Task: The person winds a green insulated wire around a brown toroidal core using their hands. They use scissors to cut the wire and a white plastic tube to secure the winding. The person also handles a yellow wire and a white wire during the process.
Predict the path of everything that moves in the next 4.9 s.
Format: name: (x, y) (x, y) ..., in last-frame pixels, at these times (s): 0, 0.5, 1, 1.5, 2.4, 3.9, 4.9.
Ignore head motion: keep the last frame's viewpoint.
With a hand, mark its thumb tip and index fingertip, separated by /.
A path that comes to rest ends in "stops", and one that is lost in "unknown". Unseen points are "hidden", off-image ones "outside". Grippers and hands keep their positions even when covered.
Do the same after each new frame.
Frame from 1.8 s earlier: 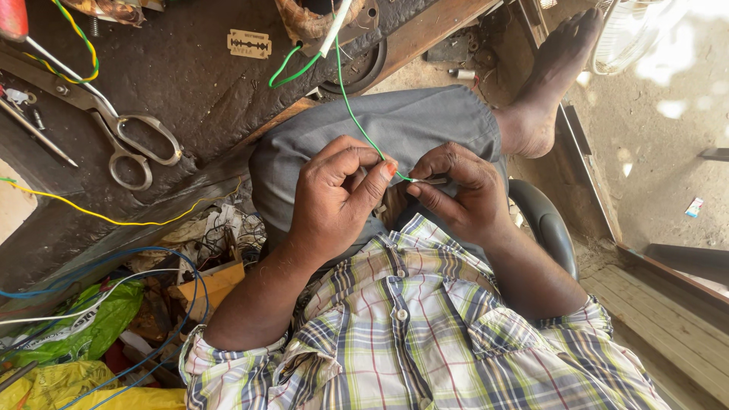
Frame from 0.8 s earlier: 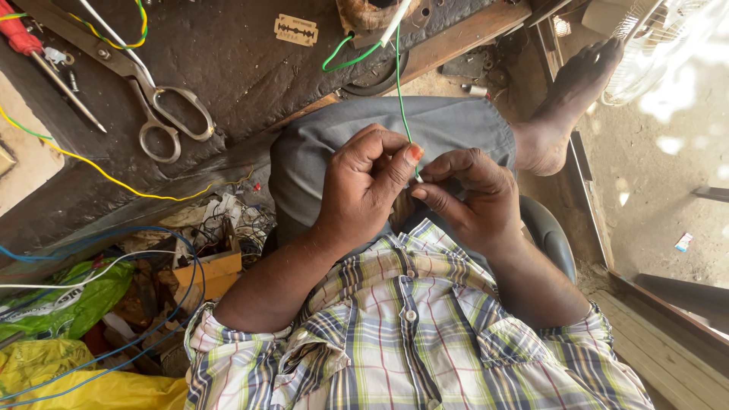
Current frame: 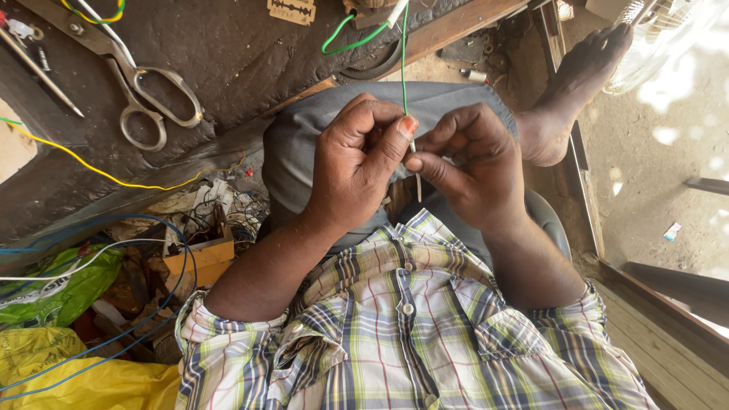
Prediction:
green insulated wire: (404, 80) (411, 80) (400, 89) (412, 88) (421, 160) (378, 131) (318, 66)
white insulating sleeve: (416, 171) (416, 166) (403, 154) (416, 141) (431, 44) (435, 29) (394, 32)
left hand: (408, 124)/(409, 129) (409, 123)/(411, 121) (414, 212)/(405, 214) (431, 226)/(418, 225) (430, 230)/(410, 232) (347, 197)/(339, 193) (271, 92)/(260, 88)
right hand: (416, 161)/(438, 136) (414, 149)/(438, 125) (430, 142)/(452, 123) (411, 184)/(409, 175) (424, 82)/(422, 61) (423, 49)/(418, 29) (462, 9)/(461, 16)

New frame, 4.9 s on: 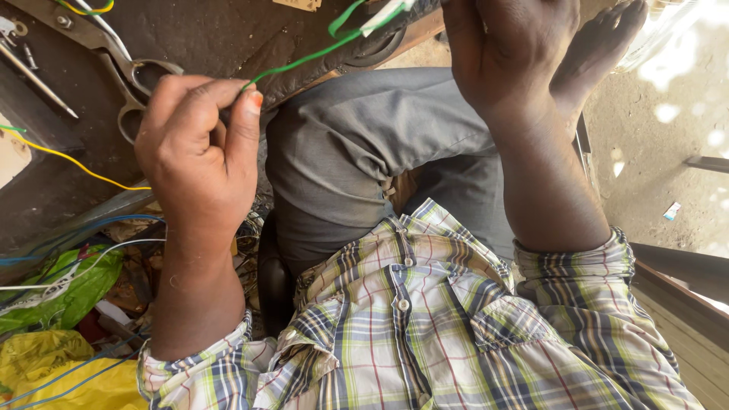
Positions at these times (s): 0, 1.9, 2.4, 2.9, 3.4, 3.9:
white insulating sleeve: (385, 17) hidden hidden hidden outside outside
left hand: (252, 90)/(240, 86) (366, 12)/outside (376, 9)/outside (363, 15)/outside (378, 2)/outside (379, 9)/outside

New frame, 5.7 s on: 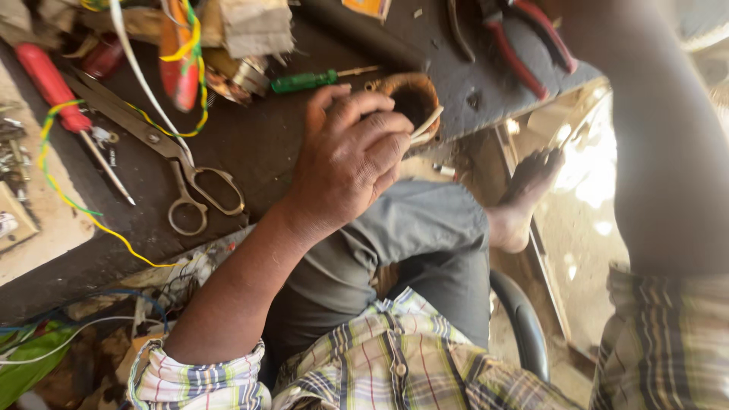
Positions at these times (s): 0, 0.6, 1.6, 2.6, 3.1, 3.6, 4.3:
white insulating sleeve: (426, 124) (425, 135) (414, 142) (428, 153) (431, 150) (434, 158) (430, 158)
thin white string: hidden hidden hidden (508, 315) (488, 257) (476, 261) (449, 211)
left hand: (400, 155)/(406, 139) (397, 158)/(403, 149) (386, 155)/(394, 156) (407, 178)/(409, 169) (406, 181)/(412, 169) (405, 190)/(411, 177) (401, 187)/(409, 174)

